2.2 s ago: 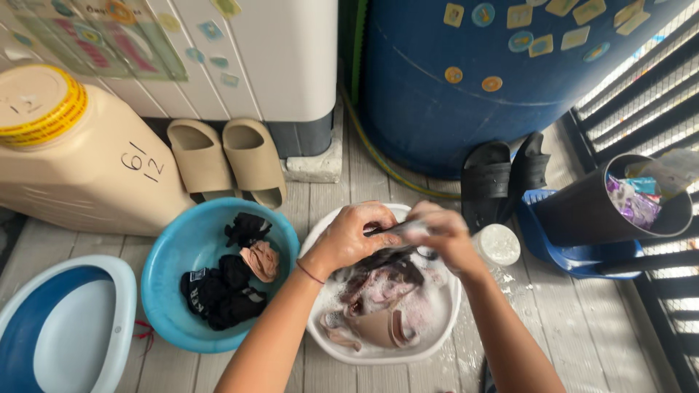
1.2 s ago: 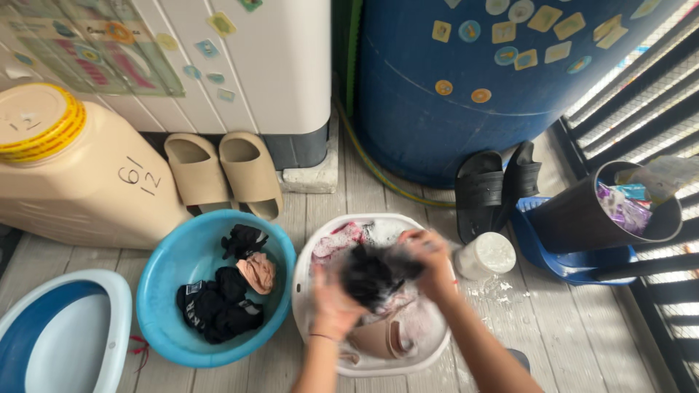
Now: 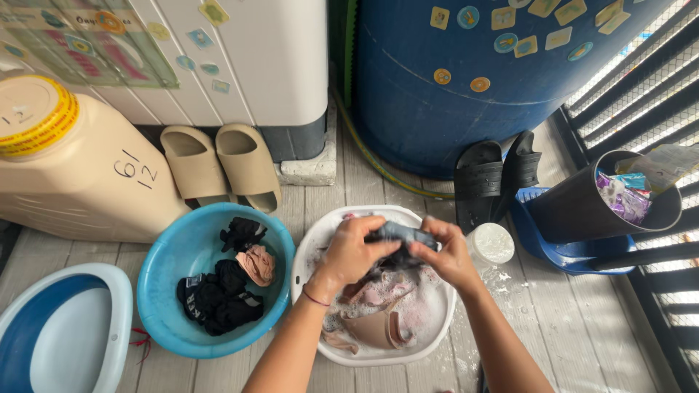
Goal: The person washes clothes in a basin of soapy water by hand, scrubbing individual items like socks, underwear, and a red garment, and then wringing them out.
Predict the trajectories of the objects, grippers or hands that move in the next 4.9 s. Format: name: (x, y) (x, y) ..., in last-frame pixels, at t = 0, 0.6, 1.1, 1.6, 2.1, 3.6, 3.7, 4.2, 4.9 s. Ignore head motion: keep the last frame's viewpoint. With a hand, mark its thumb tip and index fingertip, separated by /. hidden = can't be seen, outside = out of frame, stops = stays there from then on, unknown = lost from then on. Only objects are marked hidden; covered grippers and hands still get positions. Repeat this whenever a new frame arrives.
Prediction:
black underwear with grey waistband: (400, 240) (380, 269) (381, 265) (383, 265) (372, 263) (365, 280) (368, 277) (393, 240) (362, 244)
left hand: (398, 244)/(391, 234) (352, 265)/(356, 247) (371, 254)/(379, 256) (392, 259)/(383, 251) (326, 249)/(353, 243) (357, 289)/(351, 285) (361, 277)/(354, 274) (378, 261)/(380, 241) (340, 200)/(354, 199)
right hand: (406, 252)/(420, 246) (334, 301)/(360, 297) (382, 248)/(383, 250) (393, 260)/(400, 258) (386, 253)/(385, 242) (374, 284)/(376, 294) (382, 277)/(379, 288) (412, 220)/(409, 216) (404, 275)/(406, 272)

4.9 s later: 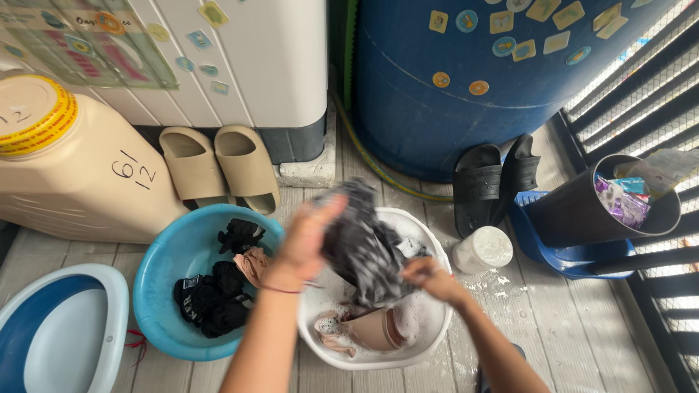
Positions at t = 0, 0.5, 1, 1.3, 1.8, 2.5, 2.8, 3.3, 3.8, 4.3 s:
black underwear with grey waistband: (360, 246) (367, 249) (386, 263) (383, 265) (361, 250) (375, 257) (376, 254) (365, 244) (357, 253) (359, 251)
left hand: (338, 200)/(352, 200) (348, 208)/(358, 218) (360, 259)/(376, 245) (373, 255)/(382, 262) (332, 250)/(350, 247) (343, 262)/(376, 243) (375, 249)/(386, 243) (322, 238)/(341, 234) (350, 252)/(354, 249) (365, 261)/(355, 272)
right hand: (402, 277)/(404, 274) (385, 280)/(388, 264) (350, 292)/(369, 287) (376, 267)/(380, 275) (404, 245)/(413, 228) (355, 282)/(359, 272) (380, 254)/(386, 261) (424, 216)/(418, 231) (368, 280)/(369, 254) (382, 290)/(382, 251)

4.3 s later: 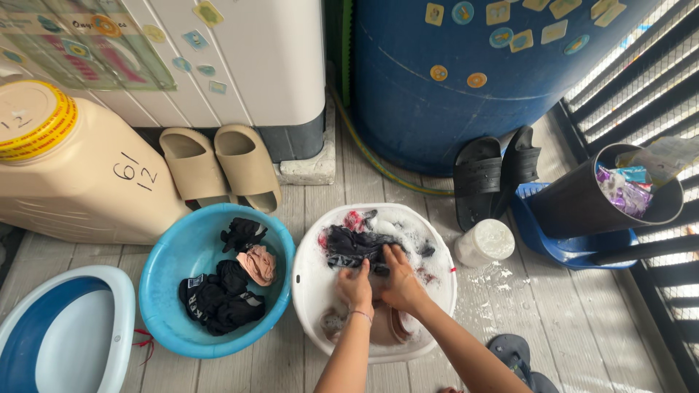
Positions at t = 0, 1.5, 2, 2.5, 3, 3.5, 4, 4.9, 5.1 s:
black underwear with grey waistband: (360, 248) (382, 247) (384, 269) (364, 249) (344, 251) (379, 273) (370, 262) (364, 259) (384, 269)
left hand: (367, 258)/(357, 269) (321, 230)/(344, 228) (372, 253)/(382, 243) (334, 257)/(350, 257) (274, 244)/(300, 235) (372, 266)/(389, 271) (340, 244)/(354, 251) (354, 259)/(384, 260) (370, 258)/(388, 261)
right hand: (384, 287)/(384, 248) (442, 238)/(440, 242) (378, 263)/(384, 269) (413, 232)/(425, 225) (413, 257)/(415, 254) (383, 261)/(384, 261) (395, 243)/(394, 252) (372, 282)/(379, 282) (367, 279)/(381, 284)

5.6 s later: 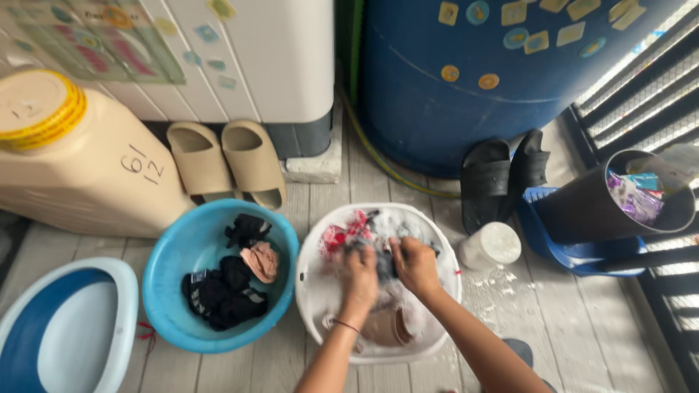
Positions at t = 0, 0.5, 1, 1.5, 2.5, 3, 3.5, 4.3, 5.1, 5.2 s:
black underwear with grey waistband: (379, 262) (367, 281) (384, 264) (364, 256) (387, 266) (386, 261) (378, 268) (372, 266) (378, 277) (381, 267)
left hand: (367, 247)/(368, 253) (354, 285)/(353, 283) (396, 236)/(381, 235) (286, 219)/(302, 214) (379, 244)/(379, 252) (398, 233)/(394, 227) (317, 256)/(348, 248) (354, 260)/(342, 261) (364, 291)/(358, 278) (368, 286)/(358, 261)
right hand: (390, 242)/(399, 251) (379, 298)/(379, 295) (395, 213)/(373, 223) (440, 256)/(440, 247) (388, 220)/(400, 237) (410, 258)/(415, 254) (394, 262)/(397, 253) (393, 244)/(401, 248) (391, 270)/(388, 268) (393, 262)/(387, 260)

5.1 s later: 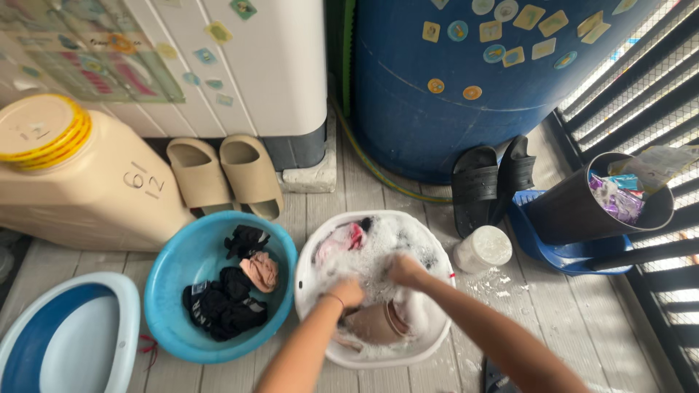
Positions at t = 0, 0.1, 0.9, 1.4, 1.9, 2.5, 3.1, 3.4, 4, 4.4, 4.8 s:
black underwear with grey waistband: (378, 282) (381, 272) (373, 253) (376, 253) (361, 349) (349, 306) (364, 342) (379, 330) (391, 280) (457, 287) (428, 280)
left hand: (365, 296)/(358, 284) (368, 291)/(358, 267) (366, 231)/(360, 215) (369, 240)/(364, 230) (375, 279)/(410, 258) (354, 268)/(356, 258) (387, 275)/(403, 229) (401, 261)/(398, 249) (384, 238)/(375, 238) (382, 265)/(395, 227) (400, 251)/(401, 248)
right hand: (391, 275)/(387, 273) (392, 267)/(386, 265) (390, 277)/(392, 227) (393, 241)/(385, 218) (389, 302)/(377, 280) (367, 281)/(365, 257) (402, 295)/(387, 288) (374, 310)/(376, 299) (372, 287)/(389, 256) (393, 299)/(374, 281) (375, 306)/(374, 286)

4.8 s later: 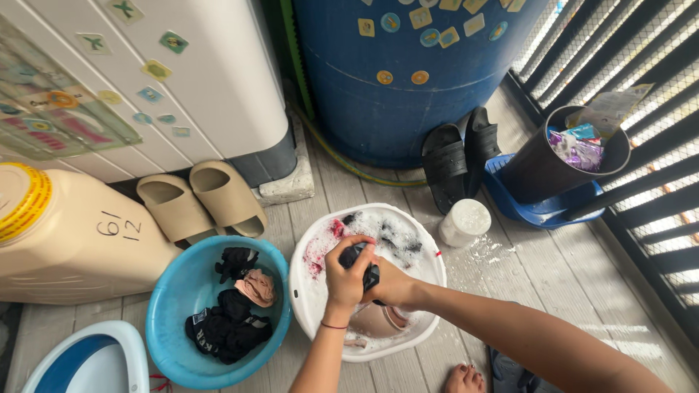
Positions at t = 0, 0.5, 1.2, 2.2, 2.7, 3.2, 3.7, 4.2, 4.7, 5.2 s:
black underwear with grey waistband: (359, 265) (344, 266) (203, 277) stops
red underwear: (332, 235) (332, 235) (332, 235) (339, 240) (368, 268) (377, 262) (339, 256) (377, 233) (386, 245) (355, 262)
left hand: (372, 248)/(373, 244) (333, 249)/(333, 250) (314, 255)/(310, 237) (316, 239)/(314, 243) (361, 258)/(364, 245) (361, 283)/(360, 289) (289, 249)/(308, 230) (355, 271)/(366, 261) (337, 291)/(339, 288) (349, 294)/(344, 289)
right hand: (361, 302)/(357, 284) (368, 289)/(364, 252) (384, 273)/(382, 249) (380, 248)/(373, 237) (373, 284)/(365, 265) (404, 238)/(399, 207) (399, 276)/(399, 267) (393, 254)/(378, 207) (411, 214)/(400, 197) (377, 306)/(369, 277)

